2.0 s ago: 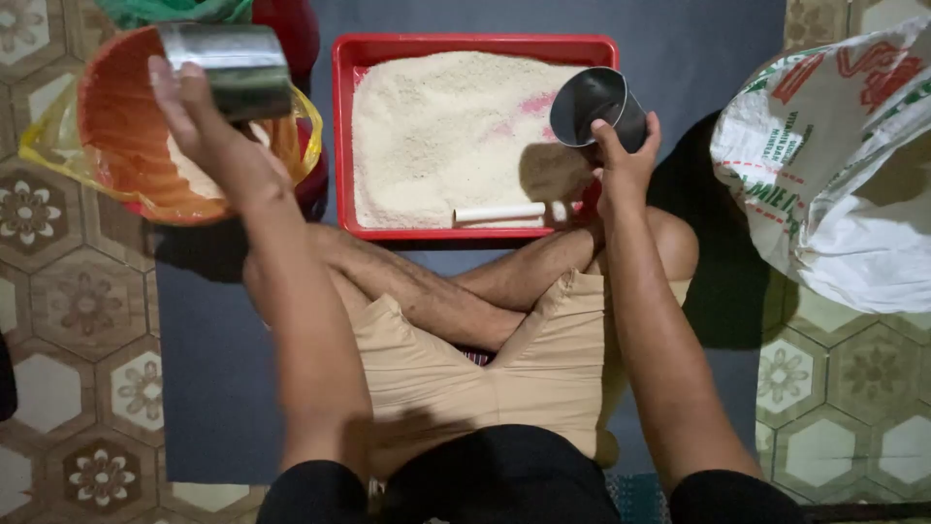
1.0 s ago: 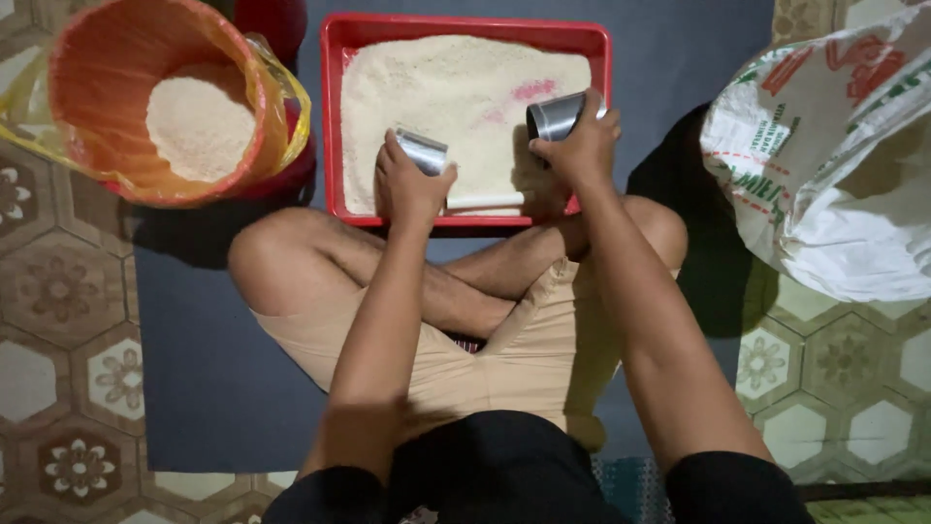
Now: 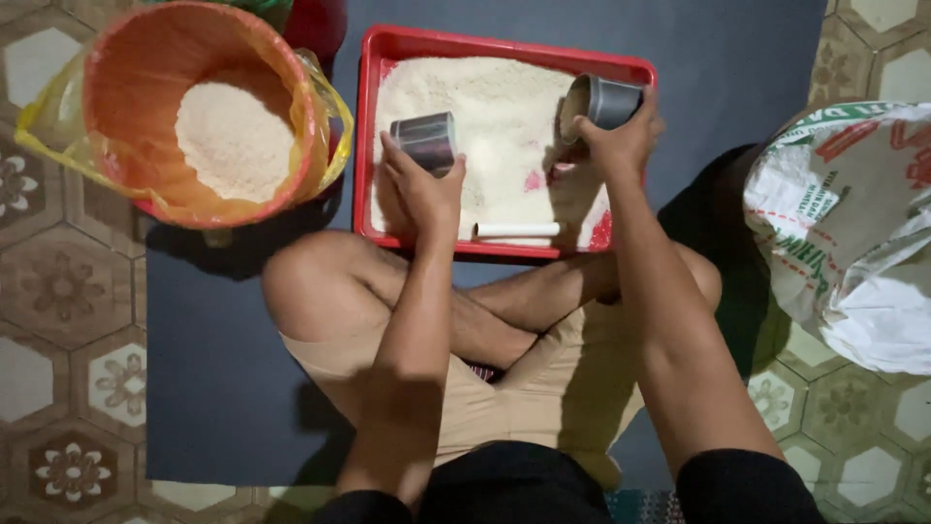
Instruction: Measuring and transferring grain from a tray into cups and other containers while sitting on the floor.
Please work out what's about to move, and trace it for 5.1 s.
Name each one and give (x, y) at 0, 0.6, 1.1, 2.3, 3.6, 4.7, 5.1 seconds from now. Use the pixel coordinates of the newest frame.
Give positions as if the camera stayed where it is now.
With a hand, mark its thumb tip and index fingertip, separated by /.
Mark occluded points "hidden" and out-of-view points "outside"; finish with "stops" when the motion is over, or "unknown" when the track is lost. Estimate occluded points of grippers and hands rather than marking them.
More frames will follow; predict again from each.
small steel measuring cup: (423, 143) (435, 145) (419, 169) (524, 151) (526, 170) stops
large steel mug with handle: (604, 106) (491, 125) (588, 128) (606, 134) stops
short white plastic pipe: (516, 230) (516, 230) (516, 230) (516, 230) (499, 237) (485, 243) (485, 244)
left hand: (461, 159)/(383, 133) (468, 160)/(395, 139) (456, 185)/(378, 153) (519, 180)/(521, 183) (495, 243)/(489, 222) (492, 261)/(491, 238) (489, 263)/(490, 243)
right hand: (579, 126)/(649, 86) (468, 159)/(515, 95) (568, 144)/(627, 107) (603, 148)/(660, 138) (568, 176)/(670, 127) (561, 178)/(668, 122) (557, 181)/(665, 122)

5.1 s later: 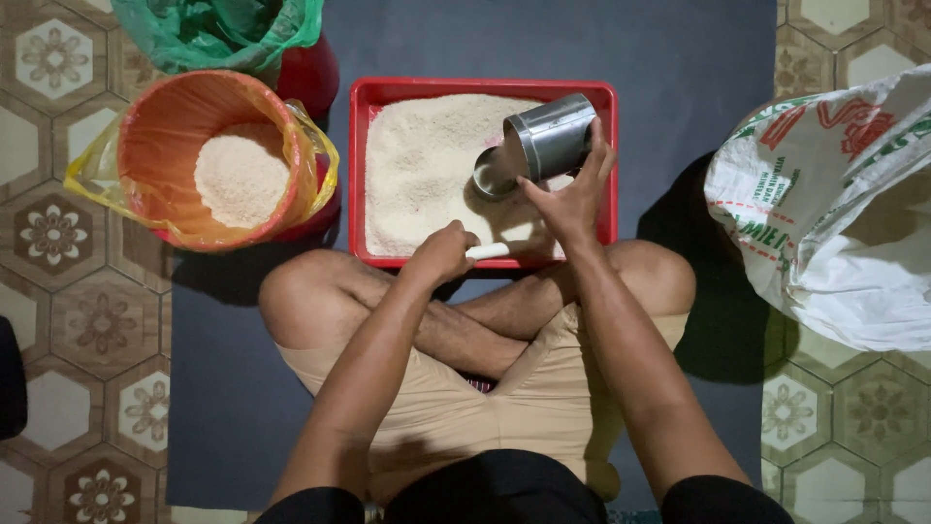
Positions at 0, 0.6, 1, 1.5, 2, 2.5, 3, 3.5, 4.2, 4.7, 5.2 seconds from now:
large steel mug with handle: (550, 137) (547, 137) (546, 136) (544, 135) (535, 133) (609, 136) (592, 152) (594, 146) (598, 144) stops
short white plastic pipe: (479, 252) (477, 251) (476, 247) (478, 246) (486, 240) (495, 206) (469, 174) (489, 168) (515, 178) (470, 168) (515, 199)
left hand: (473, 262)/(475, 246) (473, 259)/(469, 244) (475, 255)/(466, 240) (476, 256)/(474, 236) (477, 248)/(475, 236) (477, 233)/(470, 216) (479, 207)/(463, 205) (497, 200)/(482, 197) (517, 210)/(502, 208) (481, 201)/(469, 202) (506, 226)/(495, 222)
right hand: (518, 180)/(597, 115) (521, 185)/(590, 117) (515, 185)/(584, 121) (515, 184)/(578, 127) (511, 185)/(555, 134) (639, 136)/(652, 127) (617, 150)/(626, 147) (616, 142)/(628, 144) (619, 145)/(635, 147) stops

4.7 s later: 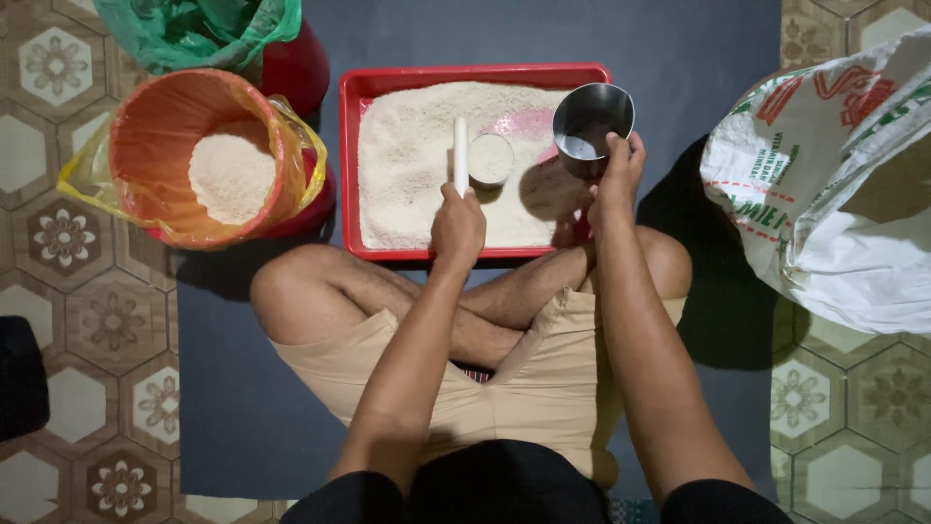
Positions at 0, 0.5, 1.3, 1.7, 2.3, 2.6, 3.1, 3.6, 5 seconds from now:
small steel measuring cup: (489, 162) (489, 162) (493, 153) (432, 128) (229, 140) (223, 146) (196, 136) (191, 135) (422, 185)
large steel mug with handle: (594, 128) (595, 128) (585, 126) (585, 124) (578, 126) (579, 128) (580, 128) (580, 129) (568, 168)
short white plastic pipe: (461, 159) (508, 189) (503, 230) stops
left hand: (471, 194)/(459, 195) (497, 218)/(487, 214) (516, 172)/(470, 133) (461, 133)/(394, 99) (181, 140)/(154, 133) (161, 148)/(189, 121) (113, 147)/(148, 107) (110, 147)/(142, 109) (434, 188)/(383, 174)
right hand: (614, 129)/(634, 130) (617, 128)/(636, 129) (600, 130)/(634, 129) (601, 127)/(634, 123) (600, 135)/(632, 125) (599, 136)/(631, 126) (599, 137)/(634, 127) (599, 137)/(633, 127) (543, 193)/(588, 149)

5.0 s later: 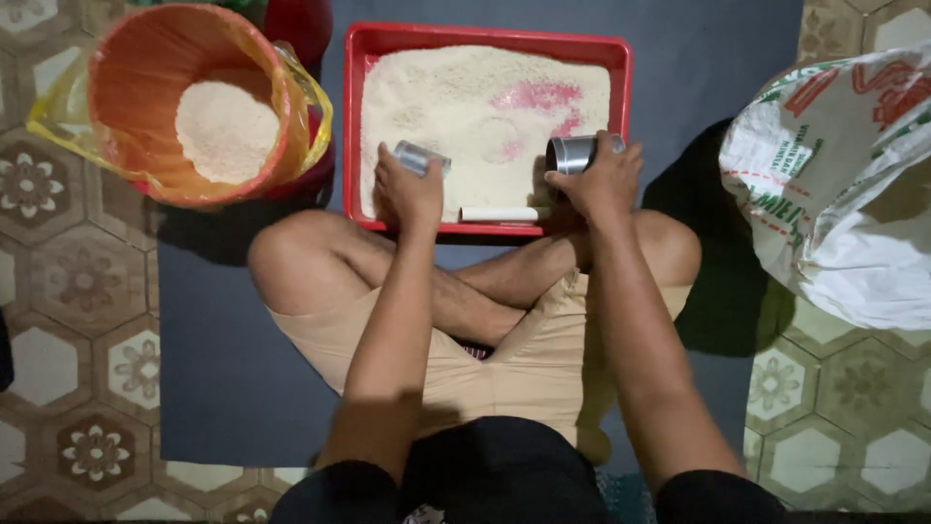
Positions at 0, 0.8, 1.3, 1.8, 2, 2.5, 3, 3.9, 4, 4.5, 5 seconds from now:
small steel measuring cup: (420, 160) (446, 137) (419, 149) (441, 126) (479, 145) (502, 143) (533, 144) (526, 146) (526, 148) (542, 146) (477, 166)
large steel mug with handle: (582, 154) (547, 113) (481, 109) (504, 101) (530, 82) stops
left hand: (436, 164)/(381, 146) (466, 145)/(413, 136) (446, 170)/(380, 136) (471, 156)/(392, 119) (498, 183)/(446, 128) (524, 210)/(510, 147) (431, 151)/(382, 157) (464, 94)/(446, 71) (479, 113)/(462, 90) (441, 147)/(423, 133) (457, 153)/(448, 141)
right hand: (550, 179)/(600, 136) (531, 121)/(583, 92) (469, 157)/(494, 86) (518, 90)/(535, 95) (549, 79)/(555, 93) (513, 139)/(516, 151) (506, 159)/(559, 126) (499, 150)/(545, 121) (499, 151)/(547, 124) (522, 157)/(557, 129) (456, 178)/(486, 146)

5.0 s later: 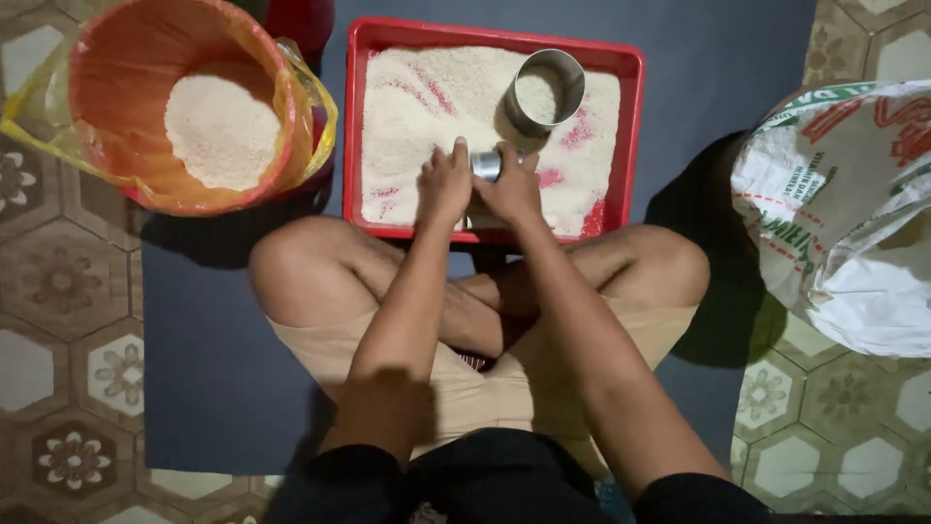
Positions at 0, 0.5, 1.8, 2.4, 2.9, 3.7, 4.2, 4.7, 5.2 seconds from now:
small steel measuring cup: (489, 166) hidden (621, 88) (499, 158) stops
large steel mug with handle: (545, 92) (545, 92) (545, 92) (545, 92) (546, 84) (578, 122) (561, 131) (570, 126) (572, 118)
short white plastic pipe: (487, 223) hidden (503, 183) (476, 138) (470, 135) (467, 139) (470, 144) (469, 133) (459, 134)
left hand: (472, 153)/(461, 139) (518, 152)/(492, 128) (482, 194)/(476, 186) (464, 172)/(455, 152) (482, 160)/(467, 155) (483, 163)/(464, 157) (483, 166)/(465, 159) (469, 167)/(457, 144) (462, 166)/(446, 141)
right hand: (468, 178)/(499, 146) (505, 145)/(510, 138) (594, 106)/(658, 55) (519, 142)/(511, 152) (535, 111)/(555, 124) (578, 137)/(601, 129) (552, 153)/(618, 126) (540, 164)/(623, 113) (552, 164)/(633, 109)

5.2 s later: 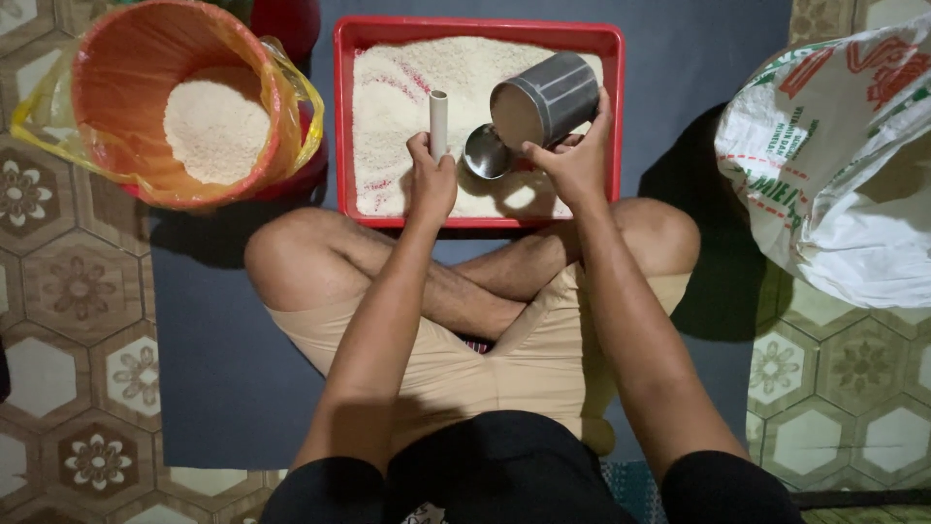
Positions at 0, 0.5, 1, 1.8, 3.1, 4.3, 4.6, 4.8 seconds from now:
large steel mug with handle: (544, 102) (543, 97) (540, 96) (535, 100) (528, 104) (585, 89) stops
short white plastic pipe: (438, 128) (439, 130) (441, 135) (441, 137) (439, 139) (518, 171) (510, 179) (505, 171)
left hand: (444, 159)/(427, 136) (444, 159)/(433, 141) (447, 159)/(433, 144) (446, 163)/(433, 147) (445, 163)/(432, 149) (511, 200)/(501, 187) (509, 201)/(492, 196) (507, 192)/(481, 201)
right hand: (529, 150)/(604, 88) (523, 155)/(602, 85) (524, 157)/(600, 82) (518, 162)/(593, 81) (521, 166)/(581, 83) (580, 106)/(603, 112) (594, 100)/(602, 112) (596, 101)/(601, 112)

